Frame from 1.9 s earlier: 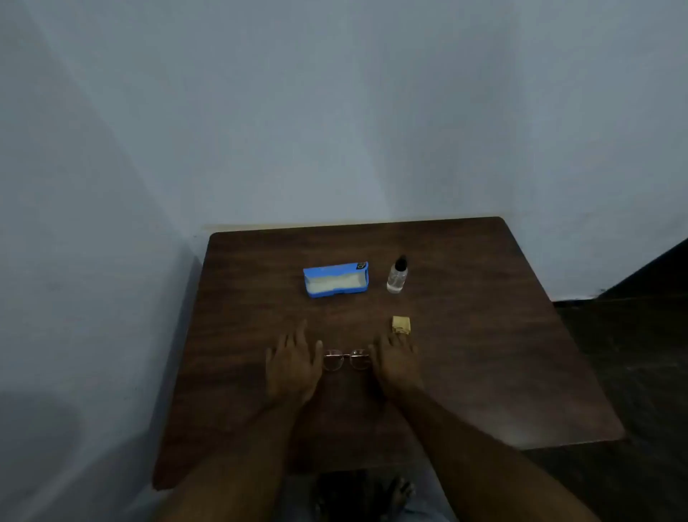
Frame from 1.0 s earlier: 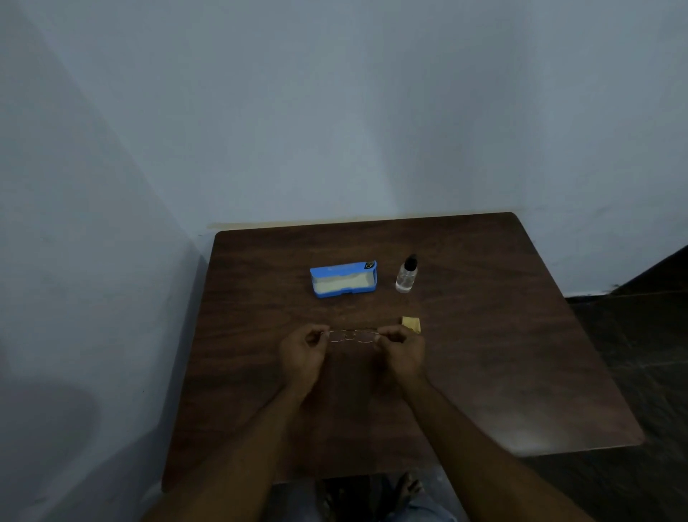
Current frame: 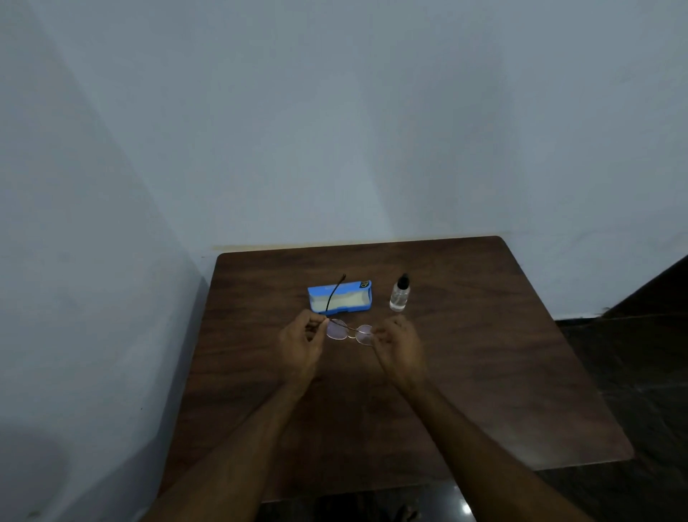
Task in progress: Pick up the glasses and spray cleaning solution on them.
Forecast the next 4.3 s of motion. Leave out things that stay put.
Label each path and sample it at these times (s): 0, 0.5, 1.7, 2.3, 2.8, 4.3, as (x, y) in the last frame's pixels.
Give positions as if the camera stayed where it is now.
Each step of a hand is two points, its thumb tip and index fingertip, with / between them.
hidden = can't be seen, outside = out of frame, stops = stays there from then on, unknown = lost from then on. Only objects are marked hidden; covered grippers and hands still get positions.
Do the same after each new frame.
round pink-rimmed glasses: (351, 333) (345, 321) (365, 284) (367, 265) (360, 243) (302, 253)
small clear spray bottle with black top: (400, 293) (400, 293) (400, 293) (400, 293) (399, 289) (326, 282)
left hand: (325, 326)/(321, 321) (315, 316)/(312, 314) (316, 285)/(328, 274) (327, 267)/(334, 259) (321, 251)/(326, 244) (258, 268)/(262, 254)
right hand: (368, 339)/(371, 336) (376, 319)/(373, 320) (413, 268)/(411, 266) (417, 296)/(426, 277) (393, 290)/(399, 278) (316, 291)/(302, 246)

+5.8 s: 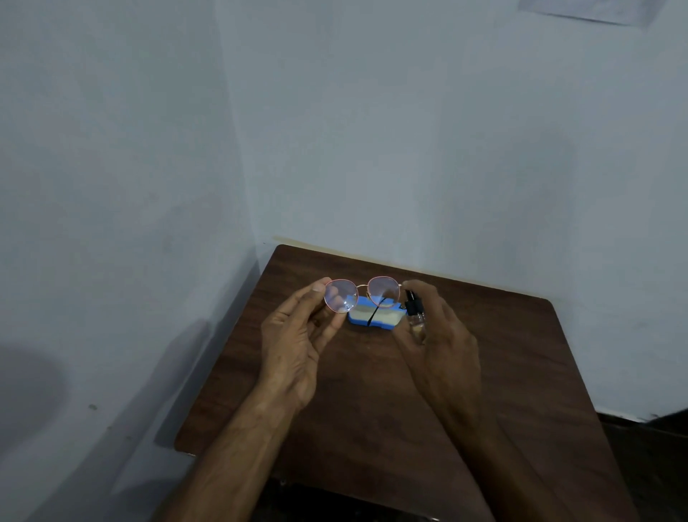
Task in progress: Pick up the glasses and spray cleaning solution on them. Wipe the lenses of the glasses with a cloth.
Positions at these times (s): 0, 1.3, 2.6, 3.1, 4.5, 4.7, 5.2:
round pink-rimmed glasses: (362, 292) (393, 304) (422, 303) (400, 294) (384, 288) (394, 283) (388, 281)
small clear spray bottle with black top: (416, 314) (464, 338) (454, 333) (454, 333) (454, 333) (454, 333) hidden
small folded yellow cloth: (429, 372) (429, 372) (429, 372) (424, 372) (375, 291) (365, 280) (380, 281)
left hand: (323, 292)/(328, 283) (362, 301)/(364, 293) (395, 304)/(399, 297) (370, 292)/(374, 286) (357, 287)/(364, 281) (356, 284)/(364, 277) (354, 279)/(363, 273)
right hand: (401, 325)/(407, 284) (455, 332)/(471, 323) (439, 366)/(456, 362) (420, 369)/(424, 376) (378, 298)/(380, 295) (368, 298)/(365, 291) (384, 292)/(383, 289)

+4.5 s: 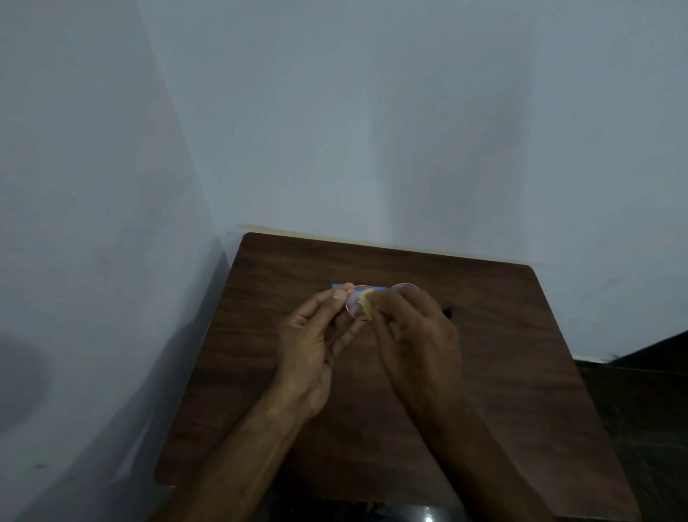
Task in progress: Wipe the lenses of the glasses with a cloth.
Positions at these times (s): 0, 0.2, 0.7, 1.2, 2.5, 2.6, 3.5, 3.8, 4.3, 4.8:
round pink-rimmed glasses: (376, 294) (387, 288) (380, 286) (362, 291) (384, 288) (380, 286) (399, 263) (400, 258) (374, 270) (409, 261)
small folded yellow cloth: (367, 301) (354, 290) (371, 288) (367, 276) (394, 275) (386, 270) (375, 278) (361, 274) (380, 260) (398, 273)
left hand: (344, 297)/(351, 287) (343, 293)/(352, 282) (341, 288)/(349, 278) (346, 286)/(354, 273) (361, 285)/(372, 271) (364, 282)/(374, 268) (344, 269)/(356, 256) (346, 269)/(360, 257) (344, 268)/(357, 255) (355, 268)/(365, 254)
right hand: (371, 310)/(372, 305) (359, 311)/(355, 303) (377, 301)/(376, 299) (366, 293)/(370, 285) (405, 281)/(402, 285) (394, 280)/(393, 283) (390, 290)/(386, 288) (378, 287)/(372, 286) (394, 269)/(388, 273) (412, 285)/(405, 286)

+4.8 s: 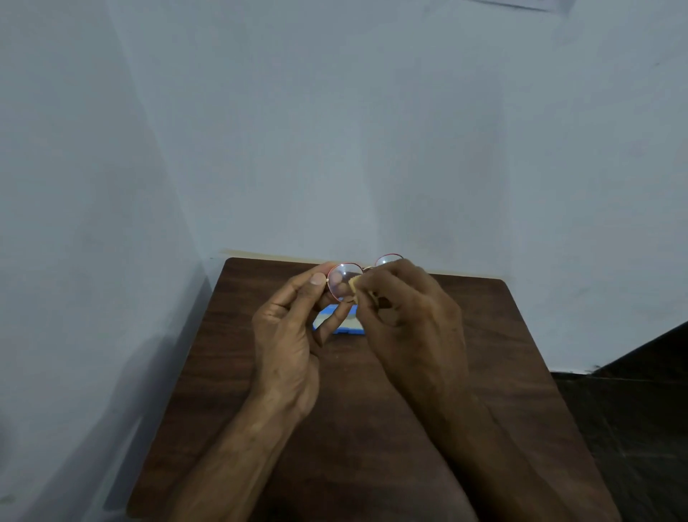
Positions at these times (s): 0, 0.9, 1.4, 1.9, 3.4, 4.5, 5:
round pink-rimmed glasses: (368, 273) (369, 283) (370, 284) (362, 276) (370, 257) (417, 249) (442, 255)
small folded yellow cloth: (356, 284) (375, 274) (396, 272) (368, 272) (390, 240) (445, 251) (460, 249)
left hand: (318, 282)/(329, 269) (322, 287)/(334, 275) (319, 286)/(331, 275) (311, 278)/(322, 269) (329, 261)/(336, 249) (372, 256)/(385, 245) (402, 261)/(416, 251)
right hand: (368, 295)/(362, 296) (386, 285)/(386, 287) (401, 281)/(403, 281) (377, 286)/(374, 284) (397, 247)/(395, 247) (446, 258)/(448, 251) (462, 251)/(461, 246)

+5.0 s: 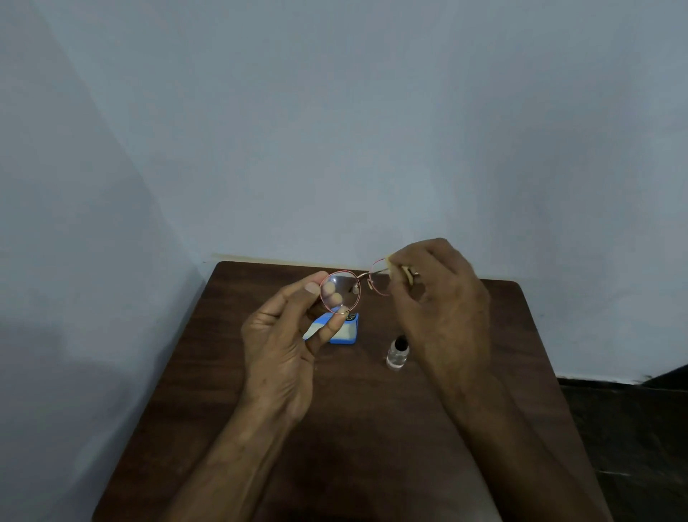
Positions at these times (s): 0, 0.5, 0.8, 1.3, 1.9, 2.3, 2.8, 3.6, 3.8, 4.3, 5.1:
round pink-rimmed glasses: (364, 280) (380, 284) (378, 279) (372, 276) (371, 291) (364, 293) (321, 293) (234, 289) (218, 291) (222, 284) (183, 307)
small folded yellow cloth: (400, 268) (410, 279) (410, 281) (412, 282) (399, 282) (407, 285) (345, 298) (237, 279) (216, 281) (183, 312) (174, 299)
left hand: (317, 288)/(329, 277) (331, 289)/(344, 280) (334, 284)/(344, 275) (324, 282)/(336, 273) (323, 297)/(333, 286) (313, 300)/(323, 290) (271, 301)/(282, 292) (200, 287)/(221, 273) (198, 293)/(213, 277) (173, 302)/(184, 284) (162, 312)/(178, 294)
right hand: (402, 271)/(400, 264) (405, 277)/(405, 272) (413, 282)/(408, 275) (411, 282)/(409, 277) (393, 286)/(393, 278) (403, 287)/(401, 280) (348, 298)/(344, 291) (243, 289)/(241, 274) (213, 287)/(208, 274) (190, 324)/(187, 315) (170, 305)/(176, 303)

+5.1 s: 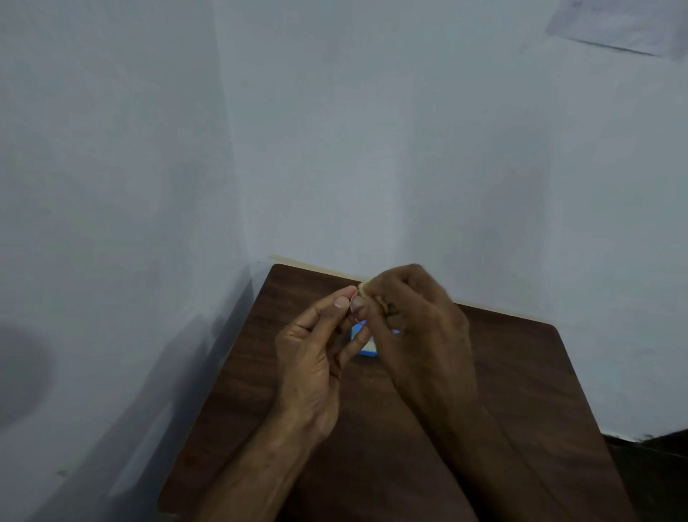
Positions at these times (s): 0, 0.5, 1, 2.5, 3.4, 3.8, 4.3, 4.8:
round pink-rimmed glasses: (360, 303) (376, 285) (357, 296) (378, 283) (386, 293) (391, 293) (395, 289) (403, 309)
small folded yellow cloth: (371, 295) (350, 306) (372, 286) (373, 314) (403, 287) (406, 284) (419, 295) (417, 399)
left hand: (344, 305)/(353, 291) (334, 297)/(342, 284) (338, 296)/(345, 285) (337, 295)/(344, 281) (341, 298)/(348, 286) (348, 298)/(355, 287) (350, 293)/(358, 282) (362, 309)/(370, 301)
right hand: (370, 300)/(369, 298) (354, 321)/(351, 305) (368, 288)/(365, 286) (365, 319)/(366, 309) (397, 291)/(398, 287) (409, 291)/(411, 287) (408, 295)/(412, 290) (417, 396)/(417, 398)

